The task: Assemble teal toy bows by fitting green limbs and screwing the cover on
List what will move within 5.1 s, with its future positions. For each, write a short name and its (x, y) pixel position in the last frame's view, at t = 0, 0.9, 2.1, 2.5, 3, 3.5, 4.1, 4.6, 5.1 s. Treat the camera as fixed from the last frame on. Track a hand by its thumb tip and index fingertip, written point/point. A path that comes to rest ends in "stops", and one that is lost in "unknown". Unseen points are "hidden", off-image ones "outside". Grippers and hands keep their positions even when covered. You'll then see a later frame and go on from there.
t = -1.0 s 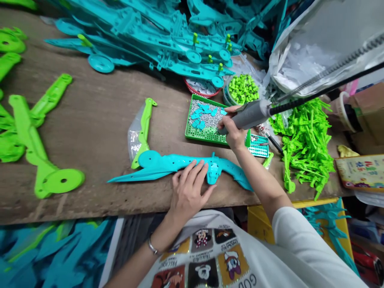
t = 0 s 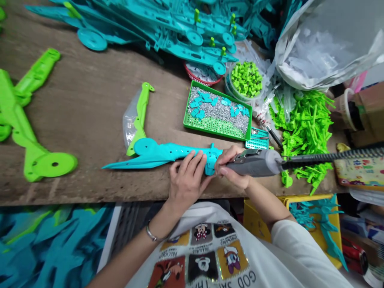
grey electric screwdriver: (255, 164) (243, 99) (255, 108) (237, 97) (231, 110) (191, 135) (244, 89) (231, 89) hidden
teal toy bow with green limbs: (198, 157) (205, 157) (206, 157) (205, 157) (207, 158) (203, 160) (206, 158) stops
left hand: (210, 175)/(208, 156) (216, 179)/(221, 164) (217, 179)/(220, 165) (217, 179)/(221, 165) (220, 179)/(221, 165) (216, 179)/(218, 172) (217, 178)/(220, 165) stops
right hand: (218, 172)/(221, 163) (214, 106)/(216, 105) (221, 122)/(223, 112) (215, 104)/(220, 102) (215, 117)/(220, 107) (166, 151)/(174, 146) (216, 99)/(222, 96) (205, 101)/(211, 98) (195, 107)/(201, 98)

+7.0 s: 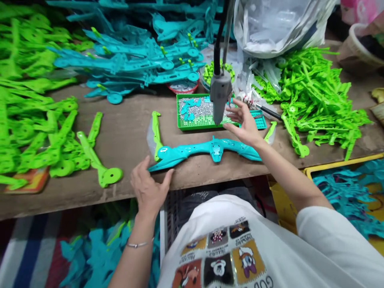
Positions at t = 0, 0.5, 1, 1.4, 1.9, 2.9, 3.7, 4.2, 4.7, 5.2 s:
teal toy bow with green limbs: (213, 148) (216, 149) (216, 150) (218, 149) (217, 148) (219, 143) (220, 154) (213, 147) (209, 147) (205, 152)
left hand: (172, 173)/(148, 159) (170, 172)/(157, 162) (171, 174)/(155, 162) (173, 174)/(160, 163) (167, 175)/(161, 169) (159, 176)/(150, 166) (93, 181)/(139, 157) (96, 165)/(139, 152) (189, 159)/(189, 157) (245, 166)/(242, 168)
right hand: (223, 126)/(230, 102) (245, 135)/(243, 131) (249, 94)/(245, 92) (239, 102)/(234, 104) (232, 140)/(231, 138) (176, 162)/(163, 151) (173, 163)/(171, 157) (199, 162)/(190, 152) (258, 165)/(259, 163) (275, 159)/(273, 154)

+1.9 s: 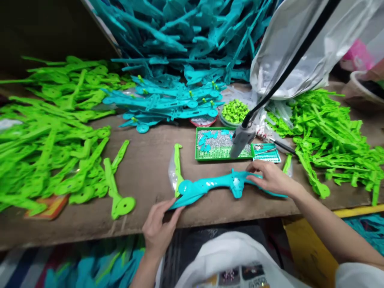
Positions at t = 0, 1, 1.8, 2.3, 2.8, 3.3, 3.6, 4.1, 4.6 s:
teal toy bow with green limbs: (234, 182) (239, 180) (239, 191) (230, 180) (224, 178) (223, 188) (224, 192) (221, 193) (229, 190)
left hand: (180, 206)/(175, 200) (176, 212)/(170, 201) (117, 220)/(160, 191) (121, 198)/(159, 182) (208, 195)/(206, 190) (265, 206)/(260, 207) (266, 214)/(263, 213) (273, 211)/(270, 211) (205, 216)/(200, 204)
right hand: (250, 175)/(248, 172) (195, 198)/(185, 186) (190, 197)/(189, 190) (217, 200)/(209, 187) (275, 202)/(276, 199) (297, 201)/(293, 193) (294, 165)/(290, 171) (292, 172)/(294, 173) (284, 170)/(298, 163)

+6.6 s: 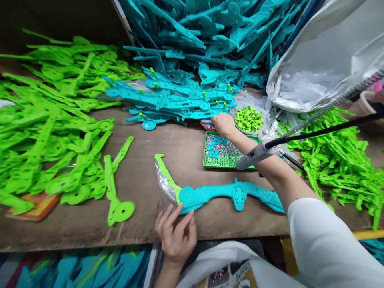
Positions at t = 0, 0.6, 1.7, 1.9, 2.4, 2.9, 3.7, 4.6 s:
left hand: (190, 219)/(192, 214) (190, 218)/(193, 214) (191, 218)/(192, 213) (193, 219)/(195, 215) (251, 213)/(254, 197) (255, 210)/(259, 192) (251, 198)/(252, 173) (251, 208)/(255, 187)
right hand: (217, 123)/(215, 126) (216, 121)/(213, 122) (224, 121)/(220, 121) (260, 133)/(255, 130) (270, 191)/(269, 189) (266, 188)/(267, 190) (271, 186)/(270, 187) (261, 189)/(261, 194)

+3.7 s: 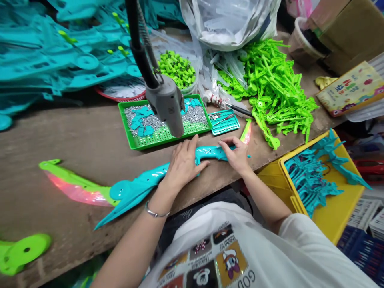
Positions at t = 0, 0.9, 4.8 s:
small hammer with white-wrapped head: (227, 106) (227, 106) (285, 119)
left hand: (207, 161)/(199, 136) (208, 170)/(205, 149) unknown
right hand: (220, 142)/(221, 143) (214, 149)/(216, 153) (286, 127)/(284, 125)

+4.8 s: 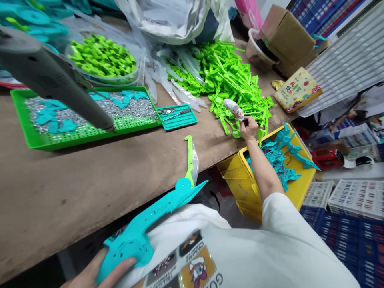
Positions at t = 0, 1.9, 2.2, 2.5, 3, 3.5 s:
teal toy bow with green limbs: hidden (172, 223) (174, 228) (174, 229) (175, 231) (147, 231)
small hammer with white-wrapped head: (238, 114) (193, 146) (136, 192) (85, 229) (68, 201) (196, 99)
right hand: (242, 121)/(241, 120) (204, 163)/(202, 145) (162, 196)/(140, 185) (114, 220)/(87, 217) (103, 203)/(81, 193) (206, 111)/(203, 104)

